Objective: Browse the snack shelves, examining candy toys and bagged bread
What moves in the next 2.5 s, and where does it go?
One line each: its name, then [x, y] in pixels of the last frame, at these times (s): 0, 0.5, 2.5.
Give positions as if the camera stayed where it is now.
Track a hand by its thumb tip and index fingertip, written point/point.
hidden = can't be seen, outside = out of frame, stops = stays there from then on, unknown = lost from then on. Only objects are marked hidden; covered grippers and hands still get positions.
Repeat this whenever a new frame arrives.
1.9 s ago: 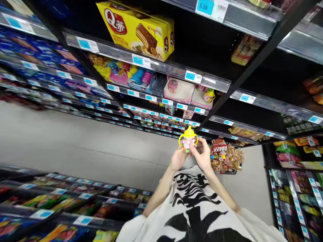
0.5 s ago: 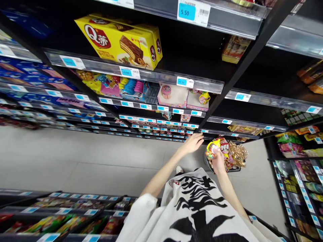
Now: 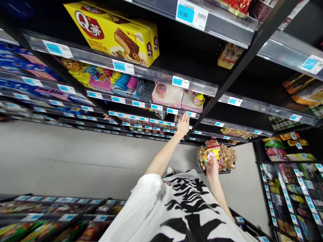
yellow-capped baby-bottle candy toy: [210, 156] [205, 150] [189, 99]
left hand: [187, 126]/[189, 115] [195, 127]/[196, 124] [192, 98]/[191, 97]
right hand: [211, 156]/[211, 155] [205, 150]/[206, 149] [206, 181]/[203, 178]

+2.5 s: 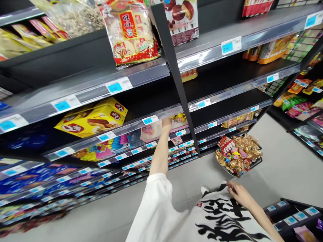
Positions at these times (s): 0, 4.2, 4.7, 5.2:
yellow-capped baby-bottle candy toy: [236, 155] [239, 156] [238, 144] [232, 137]
left hand: [173, 119]/[172, 119] [228, 169]/[227, 170] [232, 142]/[229, 142] [226, 132]/[219, 135]
right hand: [228, 188]/[225, 186] [240, 156]/[241, 154] [241, 141]/[237, 140] [232, 128]/[227, 129]

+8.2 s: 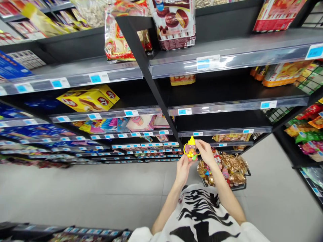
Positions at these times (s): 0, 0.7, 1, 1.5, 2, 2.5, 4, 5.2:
yellow-capped baby-bottle candy toy: [191, 149] [192, 148] [194, 149] [193, 150] [193, 151] [192, 150] [145, 159] [122, 176]
left hand: [187, 155]/[192, 152] [191, 155]/[191, 148] [192, 156]/[193, 149] [191, 156]/[192, 150] [191, 157]/[191, 152] [190, 157]/[190, 151] [147, 167]/[144, 165] [116, 188]/[122, 181]
right hand: [195, 141]/[191, 142] [196, 141]/[191, 141] [194, 145]/[191, 140] [193, 146]/[190, 145] [191, 148]/[191, 144] [191, 147]/[190, 144] [144, 158]/[149, 148] [121, 169]/[126, 166]

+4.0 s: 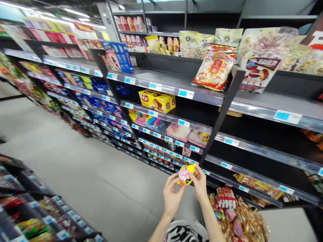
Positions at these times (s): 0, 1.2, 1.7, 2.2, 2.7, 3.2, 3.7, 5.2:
yellow-capped baby-bottle candy toy: [185, 175] [159, 182] [157, 184] [155, 184] [153, 184] [157, 187] [156, 188] [161, 192]
left hand: [184, 184]/[182, 180] [152, 193]/[155, 186] [152, 195]/[153, 188] [151, 195]/[151, 189] [150, 197]/[147, 194] [154, 206]/[159, 209] [153, 204]/[158, 203] [154, 201]/[155, 195]
right hand: [189, 174]/[191, 165] [162, 174]/[163, 172] [158, 179]/[159, 173] [157, 179]/[158, 173] [158, 176]/[158, 174] [160, 175]/[159, 175] [162, 176]/[161, 176] [163, 178]/[167, 182]

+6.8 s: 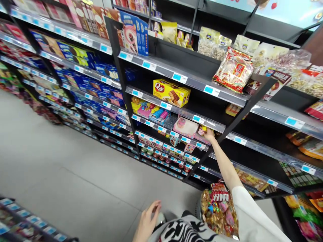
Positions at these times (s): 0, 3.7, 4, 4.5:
pink-lidded pastel candy tub: hidden hidden [230, 220] [216, 199]

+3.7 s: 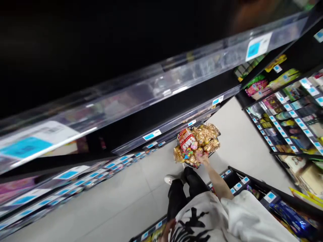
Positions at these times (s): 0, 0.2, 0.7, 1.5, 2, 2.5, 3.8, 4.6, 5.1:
pink-lidded pastel candy tub: hidden [195, 176] [167, 190] [174, 201] hidden outside hidden hidden hidden

